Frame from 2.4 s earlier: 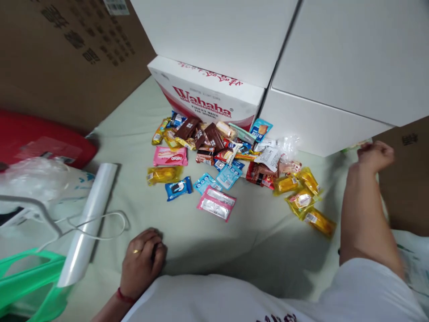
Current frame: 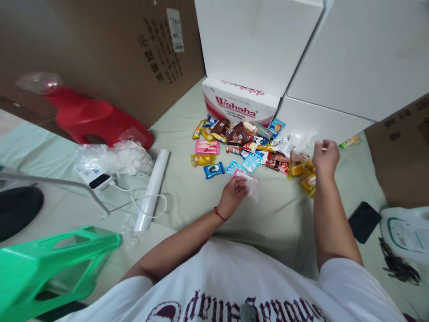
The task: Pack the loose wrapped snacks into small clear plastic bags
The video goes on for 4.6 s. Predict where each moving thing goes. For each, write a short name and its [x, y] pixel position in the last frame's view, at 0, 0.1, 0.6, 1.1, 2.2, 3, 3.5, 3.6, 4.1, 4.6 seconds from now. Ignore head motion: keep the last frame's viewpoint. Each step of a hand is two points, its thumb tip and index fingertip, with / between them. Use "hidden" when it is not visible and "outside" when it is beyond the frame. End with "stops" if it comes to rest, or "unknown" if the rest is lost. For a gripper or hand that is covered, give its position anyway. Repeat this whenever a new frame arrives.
clear plastic sheet: [250, 187] [248, 186] [243, 197] [243, 198] [245, 207] [227, 203] [270, 220] [269, 221] [253, 221] [240, 221]
left hand: [252, 190]/[246, 182] [250, 189]/[244, 185] [227, 189]/[220, 191] [224, 189]/[220, 191] unknown

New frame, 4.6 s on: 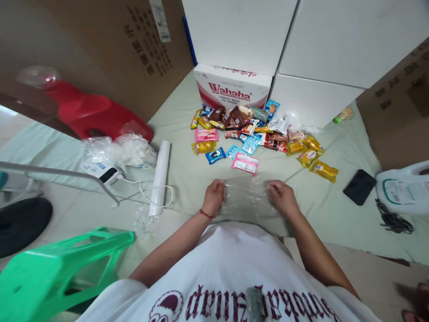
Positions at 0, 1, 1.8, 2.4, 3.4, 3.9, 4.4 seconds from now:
clear plastic sheet: [246, 196] [262, 194] [262, 197] [258, 185] [264, 185] stops
pair of pink-and-white wafer packets: [245, 164] [245, 164] [243, 162] [264, 203] [261, 204] [279, 223] [279, 215]
light blue snack sachet: [233, 153] [233, 153] [233, 153] [233, 153] [234, 149] [233, 164] hidden
left hand: [227, 181]/[225, 187] [252, 187]/[258, 176] [246, 199]/[258, 193] [249, 190]/[258, 170] [252, 163]/[245, 145] [233, 152]/[232, 160] unknown
right hand: [268, 187]/[267, 187] [282, 193]/[284, 177] [247, 171]/[247, 158] [286, 218]/[259, 196] [265, 219]/[257, 198] [284, 239]/[272, 213] [281, 230]/[273, 209]

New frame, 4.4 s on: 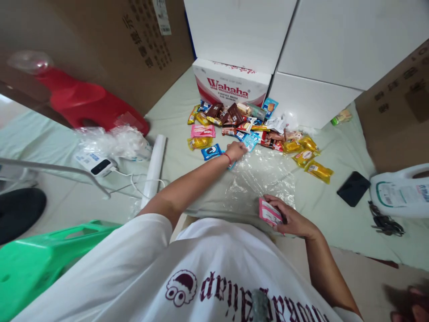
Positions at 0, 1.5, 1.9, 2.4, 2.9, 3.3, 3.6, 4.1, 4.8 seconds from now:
pair of pink-and-white wafer packets: [271, 213] [257, 180] stops
pink wafer packet: [203, 131] [203, 131] [200, 133] [201, 131] [201, 124] [258, 171] [255, 173] [253, 177] [256, 176]
right hand: [272, 228]/[266, 207] [221, 137]/[219, 136] [206, 132]/[206, 131] [212, 137]/[207, 135] [208, 123]/[208, 122] [263, 162]/[258, 163] [254, 178]/[257, 166] [253, 186]/[254, 167] [276, 203]/[271, 204]

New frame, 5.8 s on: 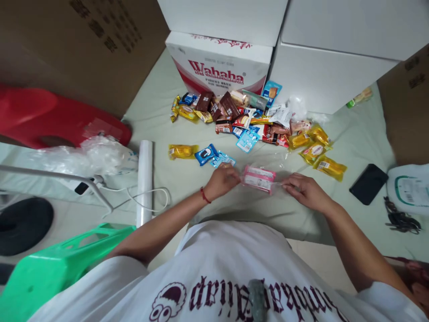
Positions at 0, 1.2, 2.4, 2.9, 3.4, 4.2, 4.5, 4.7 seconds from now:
clear plastic sheet: [260, 173] [263, 170] [259, 177] [260, 175] [246, 172] [243, 172] [244, 175] [245, 175]
pink wafer packet: [259, 177] [261, 175] [261, 173] [263, 172] [256, 173] [250, 171] [258, 175] [261, 176]
left hand: [242, 179]/[236, 183] [250, 182]/[255, 179] [250, 173]/[245, 163] [254, 172]/[245, 162] [218, 167]/[214, 177] stops
right hand: [284, 186]/[281, 189] [278, 170]/[287, 177] [269, 177]/[265, 160] [270, 168]/[270, 156] [269, 174]/[262, 172] [254, 168]/[254, 170] [259, 168]/[261, 172] [261, 169]/[261, 172]

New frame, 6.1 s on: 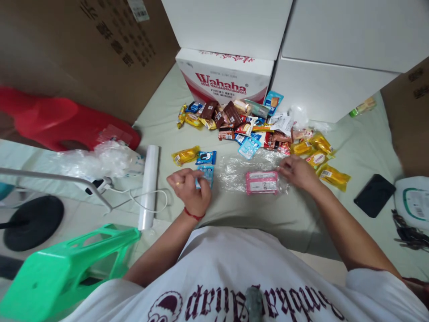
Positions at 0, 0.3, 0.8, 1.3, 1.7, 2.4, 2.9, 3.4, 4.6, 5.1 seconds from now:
clear plastic sheet: [252, 174] [256, 175] [259, 179] [255, 184] [258, 185] [265, 180] [268, 183] [270, 183] hidden hidden
left hand: [204, 178]/[206, 175] [257, 189]/[265, 184] [257, 191]/[266, 182] [220, 179]/[227, 179] [234, 186]/[232, 185] [258, 185]/[261, 181] [257, 182]/[254, 167] [263, 184]/[259, 176] [193, 188]/[195, 185] [168, 112]/[159, 102]
right hand: [276, 168]/[279, 168] [258, 159]/[258, 152] [263, 169]/[263, 171] [263, 194]/[253, 194] [264, 200]/[258, 191] [276, 179]/[277, 162] [297, 180]/[292, 181] [279, 189]/[280, 192] unknown

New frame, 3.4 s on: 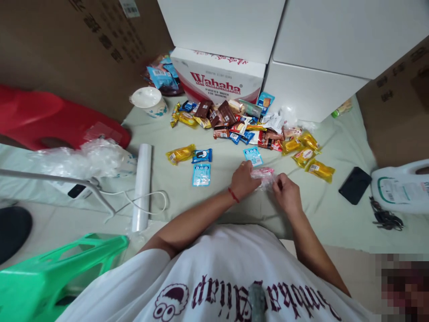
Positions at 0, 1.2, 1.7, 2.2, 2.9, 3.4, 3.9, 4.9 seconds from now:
white paper cup with blue print: [149, 102] [149, 102] [148, 101] [228, 160] [236, 184] [246, 205] [252, 202] hidden
crumpled whitish plastic film: [146, 98] [146, 98] [144, 94] [228, 159] [273, 132] [310, 110] [304, 116] [304, 116]
left hand: [259, 179]/[255, 172] [190, 185]/[192, 183] [162, 111]/[152, 100] [216, 174]/[217, 174] [221, 190]/[230, 184] [226, 192]/[237, 182] [233, 206]/[237, 210] [219, 169]/[224, 166]

